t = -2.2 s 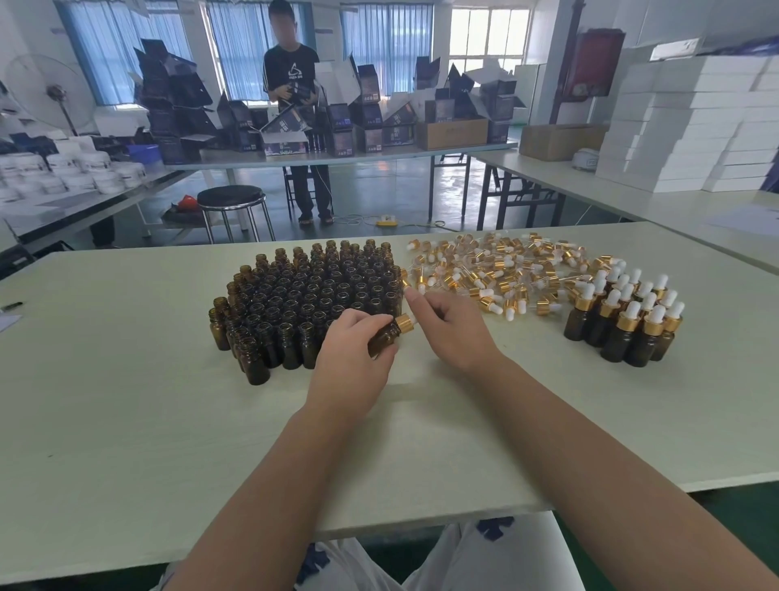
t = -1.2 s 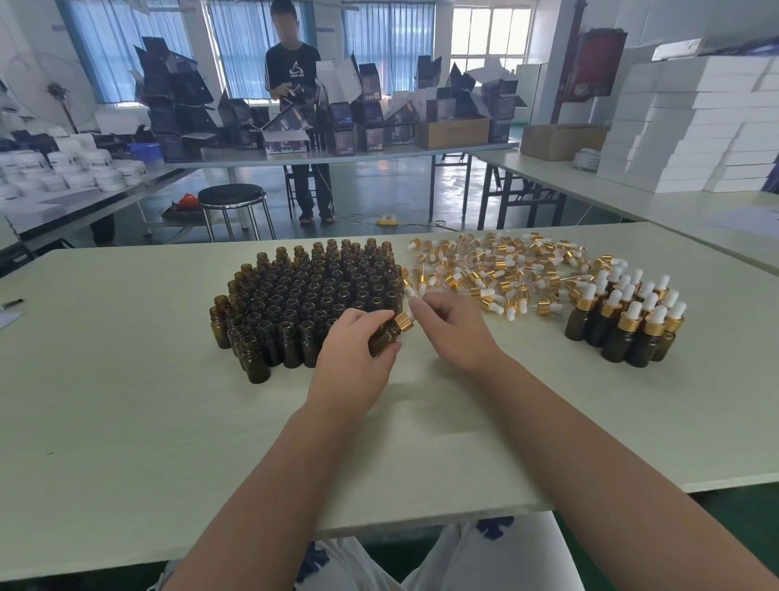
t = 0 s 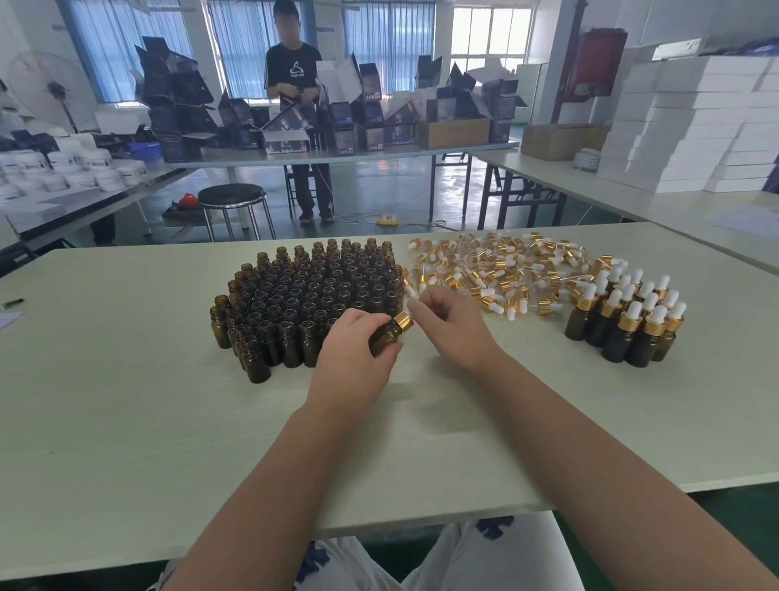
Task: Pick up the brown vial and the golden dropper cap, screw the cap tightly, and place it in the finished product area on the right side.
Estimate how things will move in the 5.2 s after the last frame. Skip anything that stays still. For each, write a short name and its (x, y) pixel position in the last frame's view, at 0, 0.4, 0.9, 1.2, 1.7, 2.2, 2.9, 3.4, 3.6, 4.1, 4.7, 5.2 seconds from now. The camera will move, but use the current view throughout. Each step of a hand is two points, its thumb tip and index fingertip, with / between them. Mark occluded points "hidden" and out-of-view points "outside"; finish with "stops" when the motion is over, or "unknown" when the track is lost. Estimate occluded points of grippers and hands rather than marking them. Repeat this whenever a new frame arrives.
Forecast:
brown glass vial: (385, 336) (385, 338) (384, 339) (383, 339) (383, 337) (384, 338) (384, 338) (409, 343) (467, 359) (569, 336) (585, 336) (585, 336)
golden dropper cap: (404, 320) (406, 323) (405, 325) (404, 324) (402, 321) (403, 324) (404, 322) (425, 324) (471, 336) (574, 315) (592, 313) (595, 313)
left hand: (397, 337)/(392, 312) (398, 340)/(394, 315) (399, 340)/(395, 317) (397, 339)/(395, 317) (397, 337)/(396, 317) (397, 337)/(395, 317) (400, 338)/(397, 319) (418, 343)/(412, 324) (421, 346)/(411, 327) (417, 356)/(414, 341) (413, 357)/(413, 348) (409, 351)/(411, 338)
right hand: (409, 302)/(422, 322) (408, 299)/(434, 329) (411, 302)/(432, 331) (407, 297)/(438, 334) (412, 299)/(422, 321) (406, 295)/(430, 330) (406, 300)/(416, 318) (426, 302)/(438, 316) (464, 313)/(475, 322) (563, 293)/(573, 296) (585, 289)/(589, 293) (513, 297)/(509, 281)

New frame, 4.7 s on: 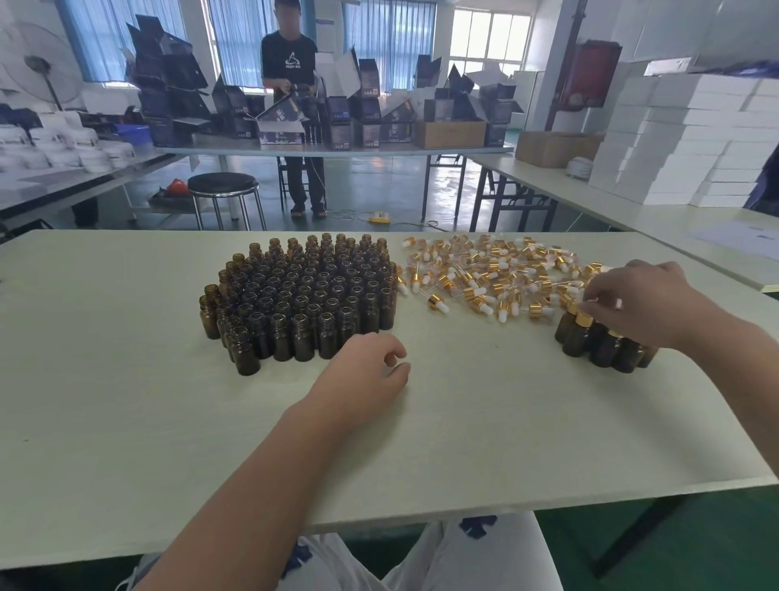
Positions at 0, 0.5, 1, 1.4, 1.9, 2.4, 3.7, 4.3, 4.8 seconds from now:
brown glass vial: hidden hidden (370, 327) (352, 325) (358, 324) (366, 326) (384, 333) (382, 336) (381, 340)
golden dropper cap: (436, 303) (436, 303) (434, 304) (437, 300) (428, 298) (430, 286) (436, 296) (404, 319) (402, 326)
left hand: (406, 355)/(406, 346) (403, 349)/(405, 336) (377, 332)/(379, 317) (363, 325)/(339, 287) (366, 327)/(350, 294) (377, 329)/(366, 301) (395, 330)/(392, 317) (399, 336)/(390, 322) (398, 340)/(391, 325)
right hand: (577, 294)/(581, 299) (508, 300)/(505, 283) (434, 306)/(429, 284) (441, 302)/(439, 277) (436, 297)/(432, 280) (444, 282)/(435, 273) (453, 275)/(435, 282) (411, 314)/(401, 309) (408, 314)/(406, 328)

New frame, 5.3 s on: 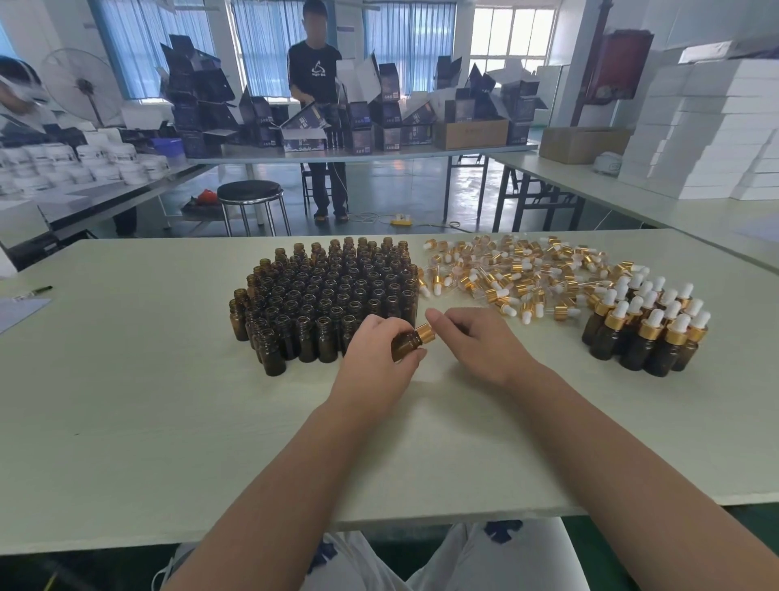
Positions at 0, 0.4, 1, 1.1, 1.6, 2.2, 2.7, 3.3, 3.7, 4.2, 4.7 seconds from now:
brown glass vial: (405, 344) (405, 344) (406, 347) (406, 348) (405, 347) (415, 343) (507, 334) (606, 344) (620, 352) stops
golden dropper cap: (426, 333) (427, 333) (426, 339) (427, 339) (426, 337) (434, 325) (515, 312) (617, 318) (632, 327) stops
left hand: (423, 346)/(416, 330) (423, 346)/(416, 330) (424, 349)/(417, 332) (424, 350)/(417, 333) (426, 348)/(418, 333) (427, 337)/(423, 333) (422, 341)/(423, 340) (420, 352)/(427, 357) (420, 356)/(428, 363) (420, 354)/(427, 360) (416, 346)/(422, 338)
right hand: (428, 308)/(452, 346) (439, 314)/(444, 330) (430, 308)/(462, 346) (429, 309)/(463, 347) (427, 314)/(444, 344) (443, 304)/(438, 316) (515, 288)/(516, 297) (612, 298)/(617, 307) (628, 308)/(633, 315) (623, 302)/(633, 309) (511, 309)/(517, 284)

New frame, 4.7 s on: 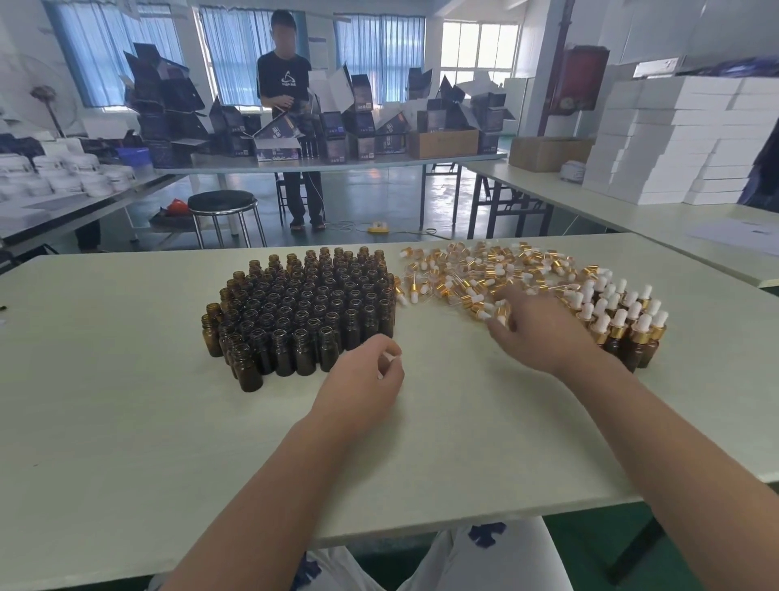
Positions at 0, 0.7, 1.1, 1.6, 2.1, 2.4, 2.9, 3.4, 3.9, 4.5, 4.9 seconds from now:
brown glass vial: (329, 350) (331, 334) (337, 338) (352, 344) (373, 340) (378, 344) (383, 348) (384, 351) stops
golden dropper cap: hidden (473, 312) (479, 301) (483, 291) (435, 308) (429, 317) (415, 328) (407, 336) (408, 342) stops
left hand: (394, 356)/(400, 347) (358, 335)/(329, 312) (357, 341)/(337, 321) (363, 338)/(356, 325) (385, 328)/(381, 331) (398, 338)/(392, 330) (405, 347)/(389, 322) (400, 354)/(395, 333) (399, 358)/(397, 335) stops
right hand: (486, 315)/(491, 290) (474, 313)/(485, 306) (482, 294)/(487, 310) (489, 275)/(488, 305) (448, 287)/(458, 320) (445, 294)/(451, 322) (426, 312)/(426, 328) (416, 322)/(421, 344) (416, 319)/(441, 355) (417, 321)/(445, 357) (418, 325)/(445, 359)

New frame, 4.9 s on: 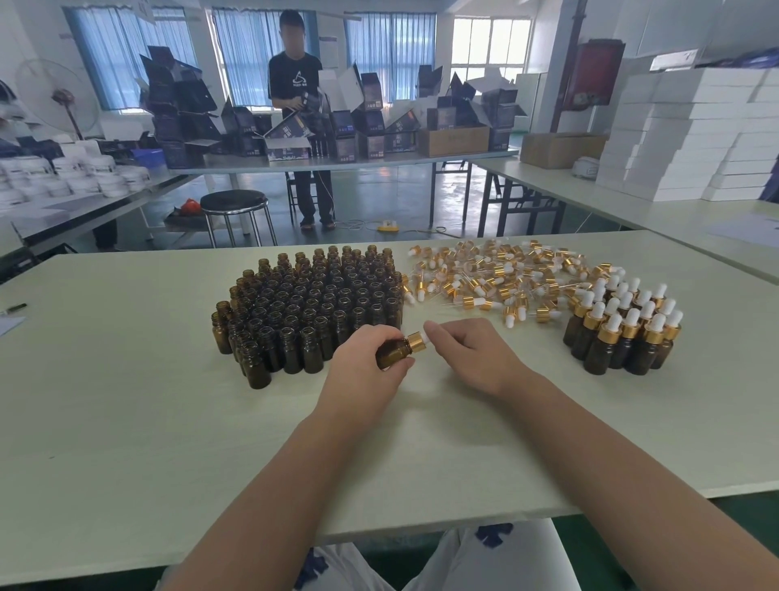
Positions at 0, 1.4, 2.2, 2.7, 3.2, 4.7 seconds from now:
brown glass vial: (392, 353) (395, 354) (395, 355) (398, 353) (516, 373) hidden
golden dropper cap: (416, 341) (417, 344) (418, 345) (418, 338) (520, 346) hidden
left hand: (408, 357)/(407, 337) (412, 357)/(408, 336) (413, 357)/(409, 337) (415, 346)/(416, 342) (401, 345)/(411, 346) (371, 335)/(340, 292)
right hand: (424, 323)/(451, 357) (423, 317)/(445, 358) (422, 321)/(444, 356) (425, 320)/(424, 329) (520, 327)/(527, 336) (532, 283)/(534, 270)

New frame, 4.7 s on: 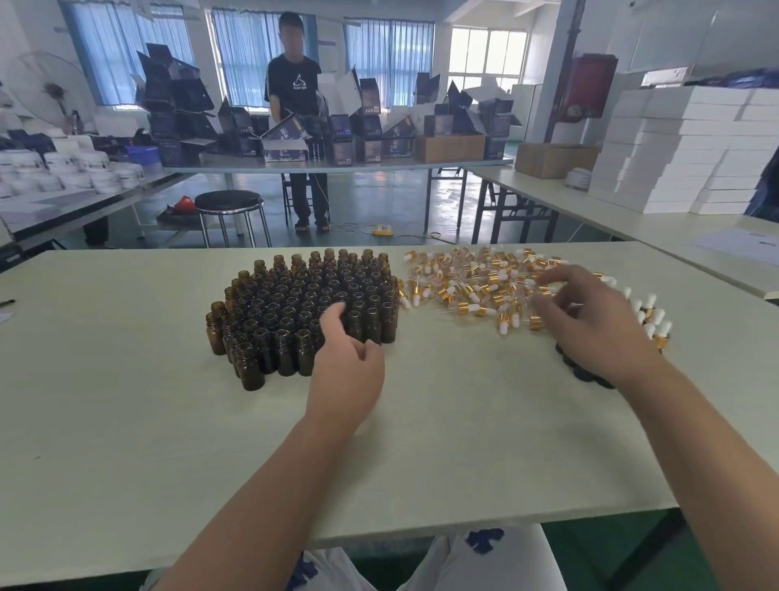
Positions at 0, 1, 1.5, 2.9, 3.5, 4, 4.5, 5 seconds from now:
brown glass vial: (306, 353) (308, 337) (330, 337) (404, 352) (400, 349) (399, 352) stops
golden dropper cap: hidden hidden (494, 324) (471, 312) (456, 314) (427, 339) stops
left hand: (367, 339)/(337, 296) (345, 341)/(312, 312) (349, 344)/(340, 321) (407, 356)/(398, 348) (399, 354)/(393, 343) (404, 358)/(398, 344) stops
right hand: (527, 291)/(529, 278) (494, 323)/(502, 293) (484, 329)/(488, 306) (475, 299)/(472, 309) (464, 307)/(457, 311) (434, 330)/(430, 338) (430, 326)/(443, 359) (439, 331)/(440, 343)

